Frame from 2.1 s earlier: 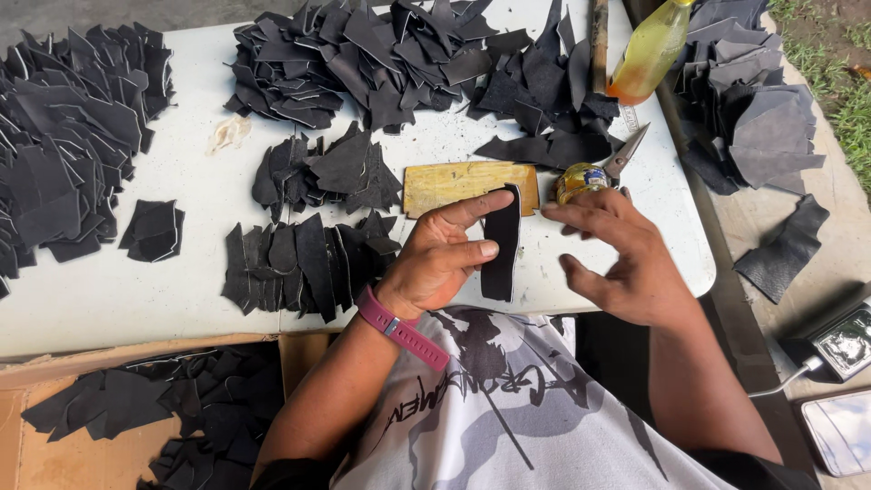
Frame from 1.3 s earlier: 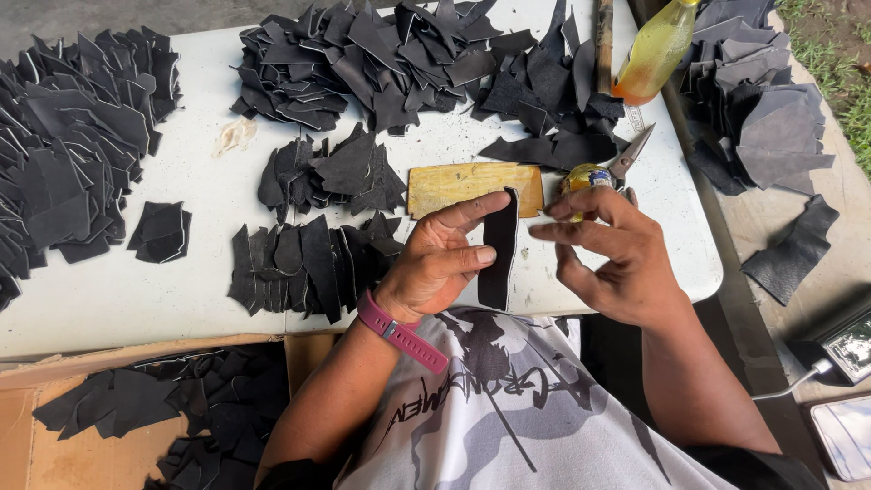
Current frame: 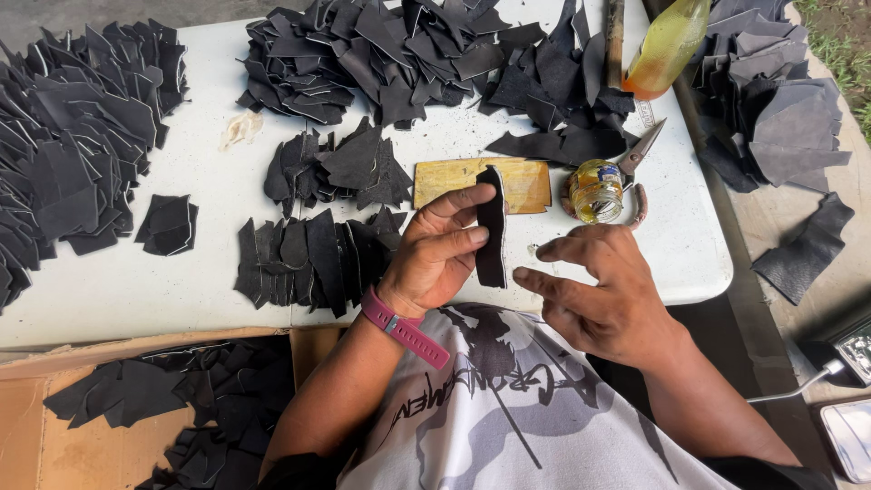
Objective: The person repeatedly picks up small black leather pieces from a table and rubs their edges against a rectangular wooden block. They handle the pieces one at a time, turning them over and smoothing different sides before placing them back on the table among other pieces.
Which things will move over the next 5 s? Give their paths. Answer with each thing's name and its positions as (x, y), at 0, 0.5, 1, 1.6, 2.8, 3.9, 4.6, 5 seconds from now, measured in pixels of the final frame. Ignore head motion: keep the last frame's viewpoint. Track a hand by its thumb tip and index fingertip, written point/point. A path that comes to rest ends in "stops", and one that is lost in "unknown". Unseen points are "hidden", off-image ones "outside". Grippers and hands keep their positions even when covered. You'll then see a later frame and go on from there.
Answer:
black leather strip: (490, 227) (487, 218) (482, 203) (478, 207) (491, 234) (354, 141) (361, 151) (361, 151)
triangular black leather piece: (536, 144) (536, 144) (536, 144) (536, 144) (536, 144) (515, 135) (495, 204) (496, 214)
left hand: (482, 235)/(491, 187) (481, 233)/(487, 188) (484, 239)/(479, 172) (480, 242)/(478, 173) (496, 268)/(501, 205) (318, 157)/(349, 154) (497, 205)/(474, 139) (479, 198)/(476, 159)
right hand: (550, 296)/(516, 275) (541, 284)/(509, 251) (542, 275)/(505, 244) (517, 310)/(495, 267) (533, 238)/(527, 182) (543, 139)/(508, 68) (559, 235)/(564, 166) (619, 269)/(609, 217)

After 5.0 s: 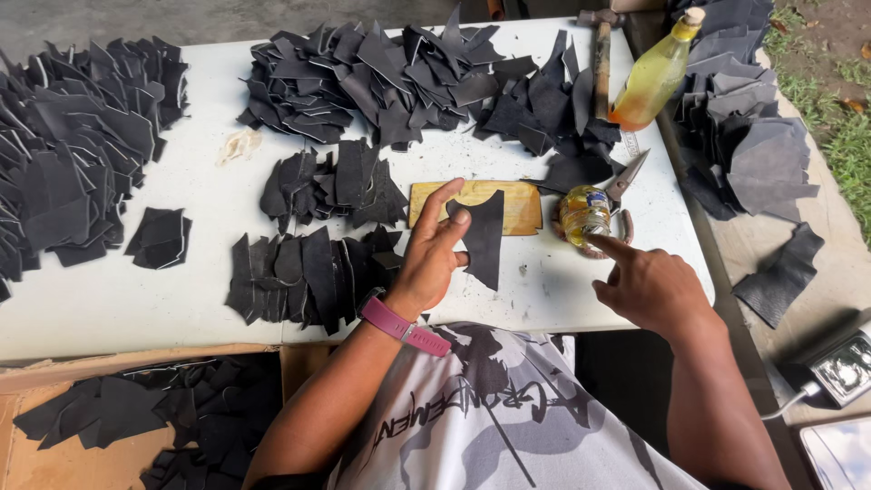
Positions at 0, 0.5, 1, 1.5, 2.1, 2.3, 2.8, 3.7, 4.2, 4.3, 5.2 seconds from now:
triangular black leather piece: (482, 234) (477, 244) (499, 248) (498, 250) (484, 239) (495, 239) (492, 230) (447, 224) (308, 165) (316, 149) (338, 172)
tapered black leather piece: (574, 169) (574, 169) (574, 169) (574, 169) (574, 169) (574, 169) (574, 169) (574, 169) (574, 169) (574, 169) (527, 157)
left hand: (466, 219)/(463, 181) (478, 245)/(484, 219) (490, 253)/(502, 209) (487, 256)/(501, 211) (475, 250)/(485, 207) (483, 266)/(496, 205) (481, 270)/(495, 194) (444, 231)/(440, 178) (304, 166)/(304, 149) (304, 168)/(306, 155) (303, 204)/(324, 162)
right hand: (601, 288)/(591, 238) (588, 282)/(578, 239) (554, 284)/(543, 203) (551, 279)/(532, 224) (541, 339)/(508, 296) (528, 322)/(505, 251) (533, 327)/(503, 288) (540, 289)/(534, 254) (533, 271)/(534, 218) (537, 260)/(539, 197) (531, 157)/(554, 52)

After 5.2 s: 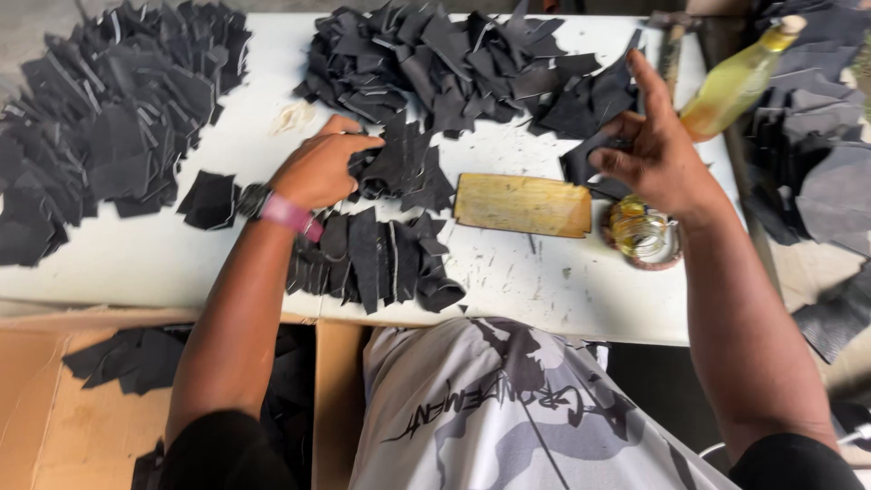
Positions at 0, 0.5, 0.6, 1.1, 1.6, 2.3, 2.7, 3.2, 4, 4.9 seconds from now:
tapered black leather piece: (588, 159) (582, 217) (577, 220) (577, 248) (541, 216) (537, 209) (527, 223) (537, 239) (548, 246) (542, 241)
left hand: (354, 182)/(379, 143) (557, 240)/(556, 200) (554, 244)/(556, 211) (556, 293)/(600, 240) (522, 186)/(514, 173) (532, 226)/(546, 167) (523, 238)/(547, 176) (531, 262)/(551, 187) (542, 267)/(569, 194) (535, 261)/(561, 186)
right hand: (596, 160)/(638, 52) (602, 209)/(651, 117) (605, 204)/(659, 110) (606, 216)/(639, 125) (570, 255)/(619, 182) (579, 260)/(610, 202) (631, 284)/(632, 240) (633, 287)/(629, 241) (605, 277)/(592, 230) (585, 305)/(571, 251)

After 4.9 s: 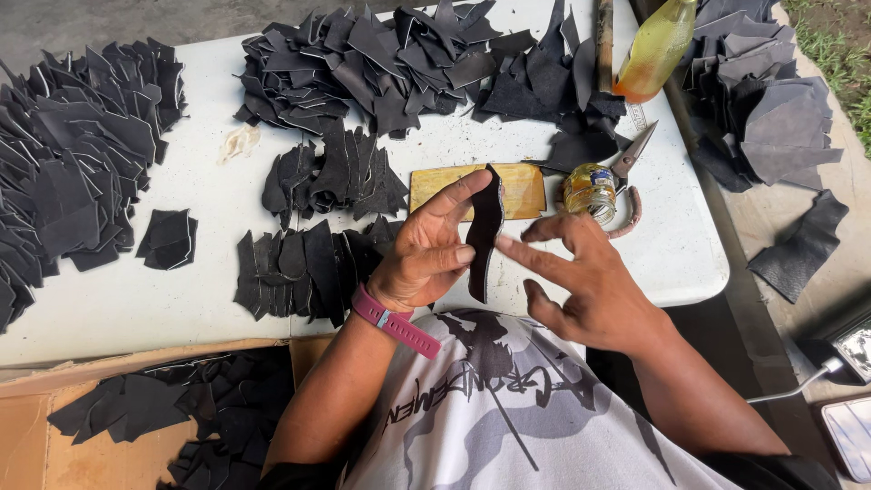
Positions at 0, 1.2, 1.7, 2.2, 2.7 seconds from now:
left hand: (469, 255)/(489, 176) (464, 247)/(473, 168) (462, 257)/(479, 178) (465, 273)/(492, 195) (464, 262)/(481, 175)
right hand: (532, 290)/(502, 240) (515, 334)/(476, 299) (522, 314)/(490, 276) (528, 255)/(504, 202) (528, 283)/(488, 255)

